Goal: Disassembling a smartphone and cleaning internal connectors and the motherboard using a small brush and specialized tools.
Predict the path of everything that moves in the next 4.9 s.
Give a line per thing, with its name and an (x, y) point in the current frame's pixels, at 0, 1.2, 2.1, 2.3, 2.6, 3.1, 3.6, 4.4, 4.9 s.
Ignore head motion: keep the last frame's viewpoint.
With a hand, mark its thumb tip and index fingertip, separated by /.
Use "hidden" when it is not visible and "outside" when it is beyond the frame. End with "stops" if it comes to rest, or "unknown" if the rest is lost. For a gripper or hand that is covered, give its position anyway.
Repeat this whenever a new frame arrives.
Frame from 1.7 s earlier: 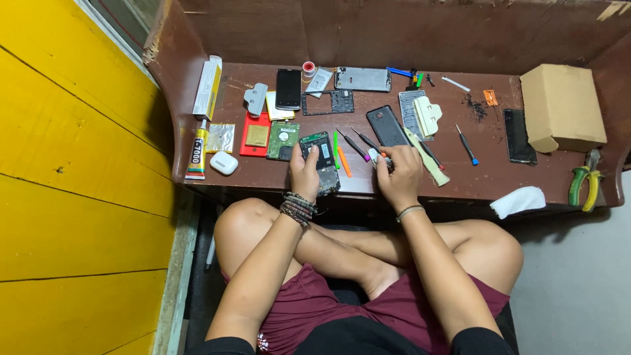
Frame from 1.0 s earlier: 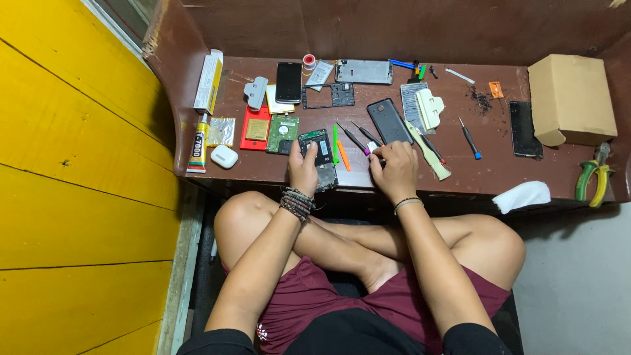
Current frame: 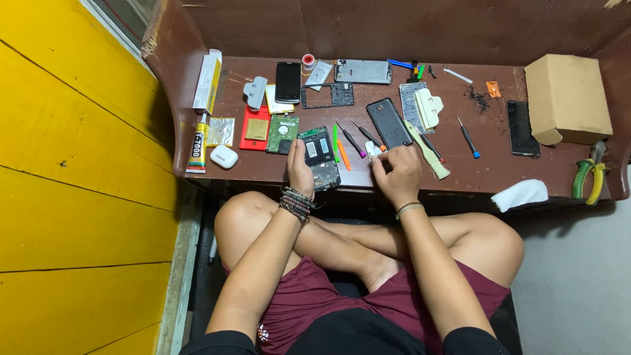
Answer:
opened smartphone chassis: (320, 159) (322, 160) (323, 160) (324, 162) (324, 162) (328, 119) (312, 109) (324, 104) (333, 111)
small green phone motherboard: (375, 151) (379, 160) (395, 159) (398, 159) (404, 154) (365, 118) stops
left hand: (298, 135)/(296, 131) (305, 135)/(297, 134) (307, 137)/(300, 137) (306, 138)/(300, 137) (307, 142)/(303, 138) (318, 103)/(309, 100) (291, 97)/(279, 101) (313, 119)/(300, 105) (323, 121)/(319, 107)
right hand: (374, 158)/(380, 160) (377, 168)/(388, 167) (414, 156)/(407, 156) (420, 153)/(411, 155) (421, 152)/(418, 147) (370, 126)/(372, 120) (366, 125)/(367, 121) stops

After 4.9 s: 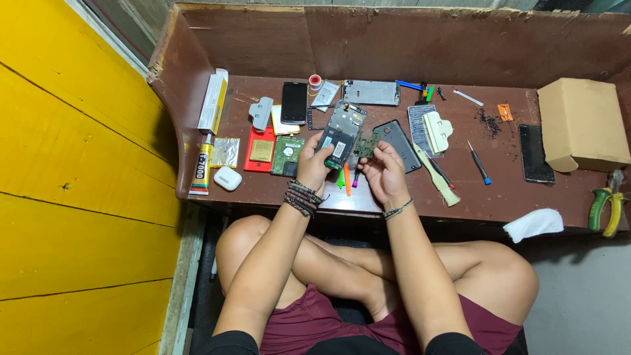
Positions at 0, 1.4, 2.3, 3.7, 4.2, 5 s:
opened smartphone chassis: (341, 135) (333, 145) (334, 146) (340, 147) (345, 149) (347, 150)
left hand: (331, 145)/(327, 131) (324, 136)/(328, 130) (330, 139)/(329, 130) (338, 140)/(338, 134) (345, 146)/(337, 128) (348, 143)/(350, 138)
right hand: (378, 149)/(376, 143) (382, 147)/(378, 144) (375, 149)/(378, 142) (373, 146)/(381, 139) (376, 148)/(384, 137) (376, 145)/(382, 126)

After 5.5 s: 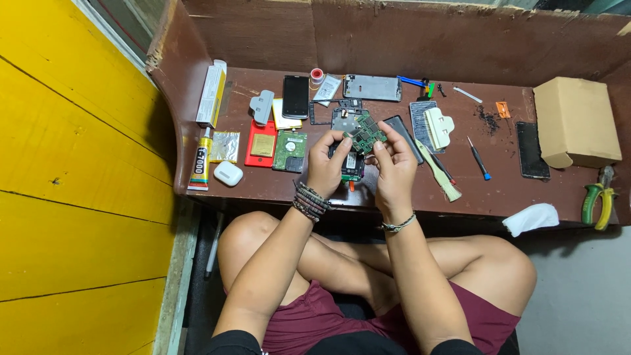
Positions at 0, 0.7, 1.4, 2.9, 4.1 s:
opened smartphone chassis: (350, 147) (351, 146) (355, 147) (360, 151) (365, 151)
small green phone motherboard: (366, 134) (366, 139) (383, 137) (377, 133) (366, 131)
left hand: (350, 140)/(353, 143) (350, 138)/(353, 142) (348, 136)/(351, 117) (349, 143)/(344, 111) (364, 152)/(365, 147)
right hand: (377, 142)/(383, 122) (375, 146)/(379, 137) (392, 148)/(401, 140) (389, 147)/(391, 144) (365, 149)/(369, 144)

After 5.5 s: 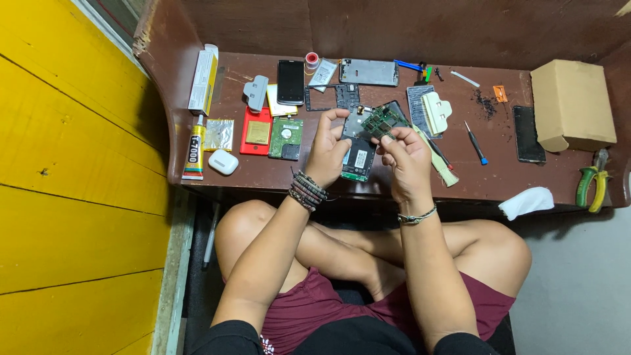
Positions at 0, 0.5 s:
small green phone motherboard: (381, 121) (361, 148)
right hand: (386, 139)/(392, 135) (377, 145)/(376, 145)

